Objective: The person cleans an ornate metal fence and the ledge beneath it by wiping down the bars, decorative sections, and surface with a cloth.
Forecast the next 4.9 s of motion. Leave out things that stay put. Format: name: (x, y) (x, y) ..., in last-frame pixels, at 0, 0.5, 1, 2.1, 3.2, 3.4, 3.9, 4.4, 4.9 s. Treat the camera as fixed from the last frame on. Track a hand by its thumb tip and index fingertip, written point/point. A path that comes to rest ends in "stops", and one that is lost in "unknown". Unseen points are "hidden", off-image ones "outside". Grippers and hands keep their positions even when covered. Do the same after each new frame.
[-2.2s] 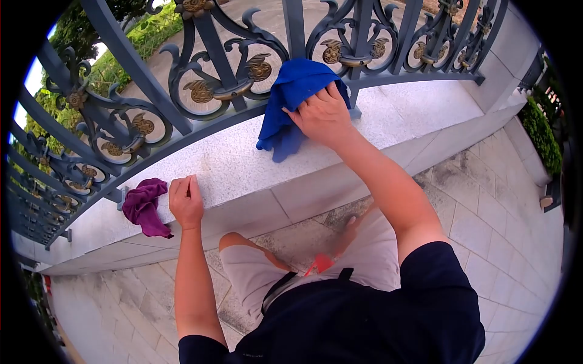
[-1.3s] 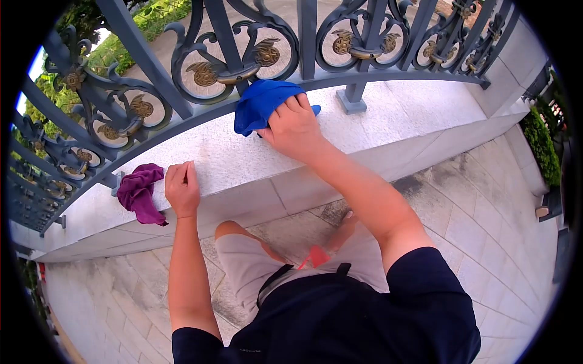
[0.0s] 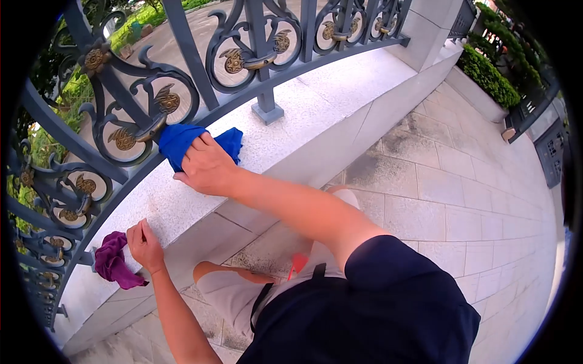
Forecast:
blue cleaning cloth: (189, 143) (209, 119) (188, 138) (202, 125) (178, 153) (164, 143) (154, 157) (134, 166) (128, 171)
right hand: (177, 179)/(181, 155) (216, 119)/(215, 109) (167, 173)/(170, 147) (212, 124)/(201, 115) (176, 181)/(164, 164) (162, 168)/(152, 150) (155, 185)/(144, 173) (140, 199)/(128, 179) (128, 205)/(123, 182)

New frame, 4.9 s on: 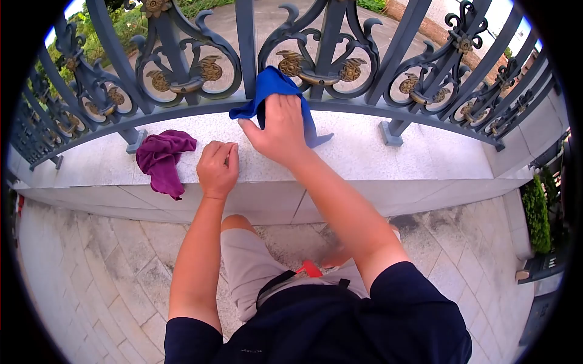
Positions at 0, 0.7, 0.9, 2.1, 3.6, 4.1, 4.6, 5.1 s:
blue cleaning cloth: (276, 94) (291, 98) (283, 104) (297, 114) (291, 118) (306, 115) (284, 142) (293, 119)
left hand: (234, 147)/(233, 147) (235, 146)/(235, 145) (236, 147)/(235, 146) (235, 148)/(235, 145) (236, 148)/(235, 146) (277, 173)/(276, 170) (279, 138)/(278, 129) (328, 131)/(321, 116)
right hand: (248, 120)/(262, 98) (267, 118)/(275, 102) (250, 128)/(261, 110) (292, 127)/(301, 112) (314, 125)/(309, 119) (276, 141)/(289, 125) (345, 172)/(349, 164) (360, 164)/(361, 154)

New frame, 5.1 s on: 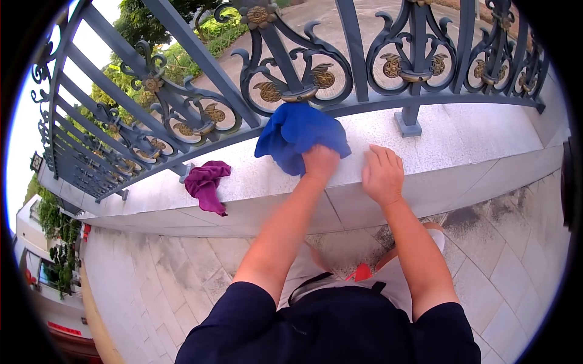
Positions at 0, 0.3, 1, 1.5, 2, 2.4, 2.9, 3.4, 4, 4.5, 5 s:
blue cleaning cloth: (299, 134) (306, 133) (287, 138) (155, 74) (161, 76) (169, 87) (136, 84) (146, 98) (155, 108) (154, 88) (157, 106)
left hand: (334, 138)/(326, 125) (330, 134)/(324, 120) (300, 131)/(290, 117) (161, 38)/(151, 36) (138, 54)/(127, 50) (134, 64)/(127, 63) (133, 58)/(129, 58) (136, 65)/(137, 63) (142, 82)/(138, 82) (131, 62)/(125, 60) (141, 64)/(135, 61)

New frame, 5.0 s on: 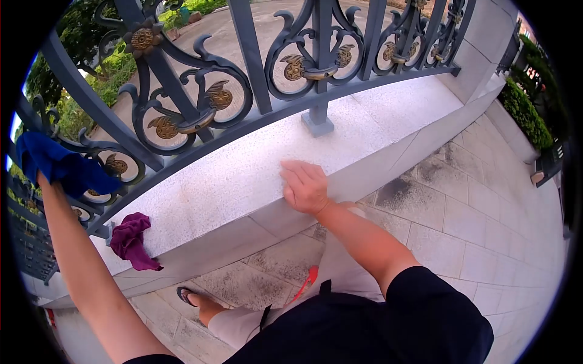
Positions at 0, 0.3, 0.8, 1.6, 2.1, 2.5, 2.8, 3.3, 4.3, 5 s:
blue cleaning cloth: (64, 167) (61, 165) (64, 160) (73, 183) (62, 171) (73, 122) (74, 122) (83, 140) (230, 229) (390, 110)
left hand: (43, 120)/(38, 117) (49, 119)/(44, 117) (129, 178)/(121, 168) (38, 147)/(36, 143) (68, 87)/(66, 85) (56, 80)/(59, 76) (51, 74)/(58, 66) (64, 111)/(55, 102) (240, 261)/(230, 237) (252, 221)/(257, 188)
right hand: (287, 183)/(285, 172) (288, 183)/(286, 172) (289, 182)/(287, 173) (306, 315)/(308, 314) (244, 333)/(243, 332) (212, 305)/(212, 298) (197, 230)/(196, 223) (235, 190)/(237, 186) (263, 239)/(270, 233) (387, 109)/(388, 102)

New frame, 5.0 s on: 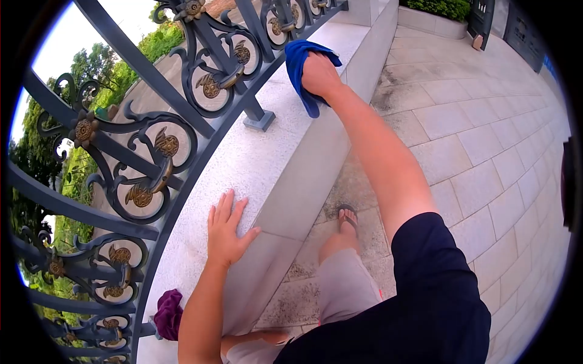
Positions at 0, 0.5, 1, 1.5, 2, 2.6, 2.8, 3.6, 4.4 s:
blue cleaning cloth: (305, 68) (292, 61) (276, 84) (296, 55) (288, 61) (269, 52) (274, 50) (247, 179) (160, 260)
left hand: (258, 231)/(244, 200) (256, 232)/(245, 200) (255, 232)/(245, 199) (255, 232)/(244, 199) (255, 232)/(244, 200) (256, 230)/(245, 200) (256, 230)/(245, 201) (261, 257)/(246, 239) (239, 363)/(233, 361)
right hand: (302, 69)/(300, 64) (299, 59)/(296, 55) (266, 87)/(265, 79) (304, 53)/(300, 52) (294, 64)/(293, 60) (259, 41)/(264, 39) (258, 38)/(263, 36) (233, 187)/(236, 174) (167, 261)/(163, 256)

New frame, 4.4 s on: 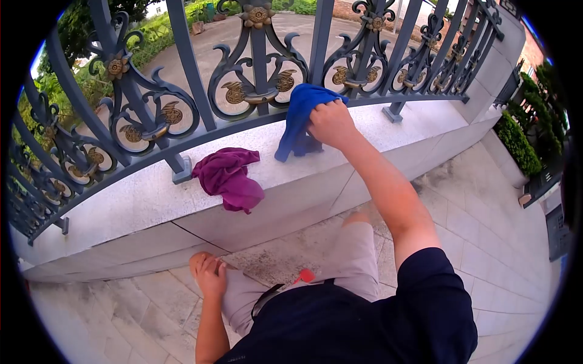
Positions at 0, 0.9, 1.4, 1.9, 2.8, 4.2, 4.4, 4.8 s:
blue cleaning cloth: (305, 116) (286, 109) outside outside outside (291, 8) (287, 24) (294, 4)
left hand: (221, 266)/(218, 260) (202, 282)/(199, 279) (208, 277)/(206, 274) (175, 250)/(160, 245) (133, 192)/(120, 195) (136, 193)/(128, 194) stops
right hand: (312, 122)/(313, 116) (283, 111)/(279, 103) outside outside outside outside (288, 8)/(284, 2) outside

